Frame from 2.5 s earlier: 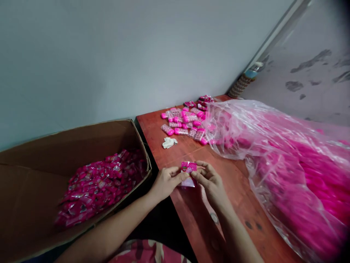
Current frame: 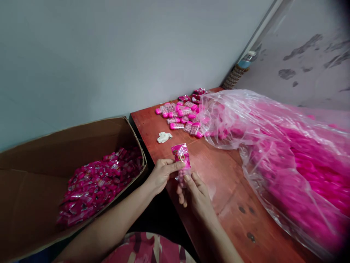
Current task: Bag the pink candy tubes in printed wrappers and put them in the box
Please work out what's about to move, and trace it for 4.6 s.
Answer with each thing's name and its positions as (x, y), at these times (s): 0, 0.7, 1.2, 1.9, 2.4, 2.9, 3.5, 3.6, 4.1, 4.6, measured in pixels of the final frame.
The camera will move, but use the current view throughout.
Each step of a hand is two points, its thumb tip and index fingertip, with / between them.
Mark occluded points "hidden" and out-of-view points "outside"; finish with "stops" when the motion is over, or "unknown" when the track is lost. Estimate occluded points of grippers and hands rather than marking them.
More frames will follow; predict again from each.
pink printed wrapper: hidden hidden (184, 168) (183, 163) (168, 160) (162, 158) (157, 155) (157, 152) (165, 153) (170, 149)
pink candy tube: (177, 126) (177, 126) (177, 126) (177, 126) (177, 126) (177, 126) (174, 126) (177, 127) (177, 163) (178, 164)
left hand: (185, 163)/(183, 171) (184, 169)/(184, 177) (185, 174)/(187, 163) (184, 168)/(186, 163) (172, 158)/(172, 161) (164, 154)/(166, 160) (157, 149)/(157, 151) (155, 147)/(156, 149) (163, 149)/(164, 152) (174, 154)/(174, 159)
right hand: (185, 175)/(180, 178) (185, 173)/(186, 171) (200, 173)/(198, 175) (189, 167)/(191, 160) (176, 126)/(176, 123) (180, 157)/(181, 153) (177, 129)/(178, 129) (176, 133)/(178, 135) (174, 170)/(173, 173) (176, 171)/(174, 174)

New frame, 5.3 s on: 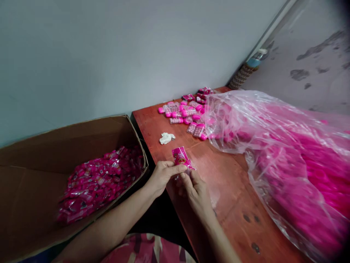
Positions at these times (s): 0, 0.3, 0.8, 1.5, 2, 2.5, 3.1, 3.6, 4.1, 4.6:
pink printed wrapper: (180, 156) (177, 157) (130, 154) hidden hidden hidden hidden hidden hidden hidden
pink candy tube: (184, 172) (181, 168) (130, 155) hidden hidden hidden hidden hidden hidden hidden
pink printed wrapper: hidden hidden (186, 171) (193, 165) (181, 163) (171, 157) (169, 158) (173, 156) (179, 154) (183, 160)
pink candy tube: hidden hidden hidden (201, 131) (199, 130) (198, 141) (199, 149) (183, 170) (185, 170) (186, 177)
left hand: (186, 166)/(184, 173) (183, 166)/(183, 172) (176, 168)/(175, 156) (191, 173)/(189, 158) (185, 165)/(182, 171) (173, 156)/(173, 159) (167, 153)/(167, 155) (175, 156)/(176, 158) (185, 163)/(183, 170) (189, 169)/(188, 179)
right hand: (182, 175)/(180, 176) (186, 178)/(186, 171) (208, 172)/(207, 172) (199, 166)/(202, 161) (200, 131)/(203, 134) (196, 143)/(202, 149) (196, 154)/(197, 162) (183, 176)/(180, 183) (183, 176)/(180, 181) (187, 174)/(182, 183)

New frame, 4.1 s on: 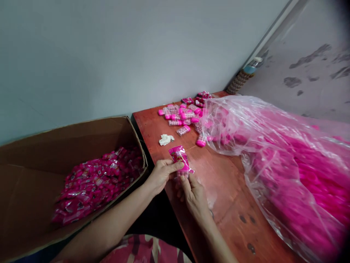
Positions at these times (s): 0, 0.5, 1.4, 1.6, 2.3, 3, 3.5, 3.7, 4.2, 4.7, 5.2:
pink printed wrapper: (178, 154) (182, 160) (128, 154) hidden hidden hidden hidden hidden hidden hidden hidden
pink candy tube: (184, 170) (184, 177) (128, 156) hidden hidden hidden hidden hidden hidden hidden hidden
pink printed wrapper: hidden hidden (184, 173) (186, 173) (186, 175) (188, 168) (177, 167) (170, 164) (174, 161) (185, 163) (190, 166)
pink candy tube: (202, 140) (202, 140) (202, 140) (202, 140) (202, 140) (202, 140) (201, 142) (200, 142) (182, 178) (185, 184) (193, 189)
left hand: (184, 163)/(182, 170) (187, 169)/(187, 178) (175, 172)/(177, 160) (186, 178)/(190, 171) (186, 177)/(188, 172) (187, 170)/(187, 168) (179, 164)/(176, 171) (172, 158)/(171, 162) (175, 155)/(175, 162) (191, 171)/(190, 167) (194, 175)/(193, 181)
right hand: (182, 176)/(179, 181) (185, 174)/(180, 183) (203, 172)/(200, 173) (200, 176)/(197, 176) (199, 180)/(197, 182) (193, 168)/(194, 163) (201, 140)/(196, 138) (199, 145)/(196, 141) (183, 179)/(189, 165) (187, 182)/(197, 164) (198, 185)/(204, 170)

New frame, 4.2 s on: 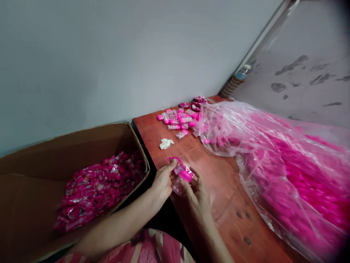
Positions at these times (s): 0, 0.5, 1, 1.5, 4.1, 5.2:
pink printed wrapper: (176, 164) (186, 166) (190, 169) (187, 167) hidden hidden
pink candy tube: (183, 180) (186, 185) (194, 189) (195, 182) hidden hidden
left hand: (176, 159)/(176, 165) (192, 174)/(190, 169) (195, 177)/(194, 182) (196, 173)/(194, 177) unknown
right hand: (184, 181)/(189, 167) (188, 184)/(196, 166) (198, 186)/(203, 172) (197, 190)/(199, 188) unknown

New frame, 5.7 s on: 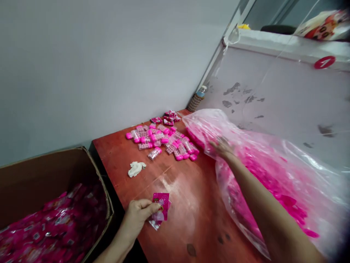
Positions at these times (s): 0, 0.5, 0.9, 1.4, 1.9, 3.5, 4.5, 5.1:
pink printed wrapper: (160, 205) (157, 201) (156, 201) (156, 200) (147, 208) (149, 203) (152, 206) (113, 215)
pink candy tube: hidden hidden hidden (161, 169) (161, 169) (158, 237) (162, 240) (123, 232)
large clear plastic bag of pink items: (265, 179) (262, 177) (250, 175) stops
left hand: (161, 204)/(158, 216) (158, 195)/(155, 208) (156, 196)/(152, 209) (156, 196)/(152, 209) (145, 205)/(146, 211) (157, 215)/(157, 223) (159, 219)/(160, 231) (124, 230)/(132, 222)
right hand: (211, 143)/(215, 139) (222, 149)/(226, 147) (186, 142)/(187, 137) (171, 151)/(171, 143) (170, 173)/(161, 172) (157, 233)/(155, 234) (164, 229)/(158, 226) (173, 227)/(171, 222)

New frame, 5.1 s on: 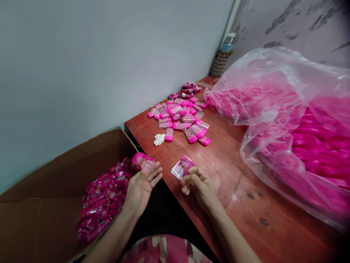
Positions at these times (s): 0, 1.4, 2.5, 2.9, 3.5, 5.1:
pink printed wrapper: (183, 167) (179, 170) (167, 162) (170, 159) (178, 160) hidden
pink candy tube: (190, 135) (190, 135) (180, 173) (182, 175) (184, 177) hidden
pink candy tube: (203, 140) (201, 141) (212, 146) stops
left hand: (150, 170)/(157, 168) (180, 169)/(180, 175) (165, 158)/(165, 160) (171, 161)/(173, 164) (186, 172)/(186, 177) (158, 142)/(158, 139)
right hand: (190, 173)/(190, 173) (197, 137)/(189, 133) (179, 182)/(181, 183) unknown

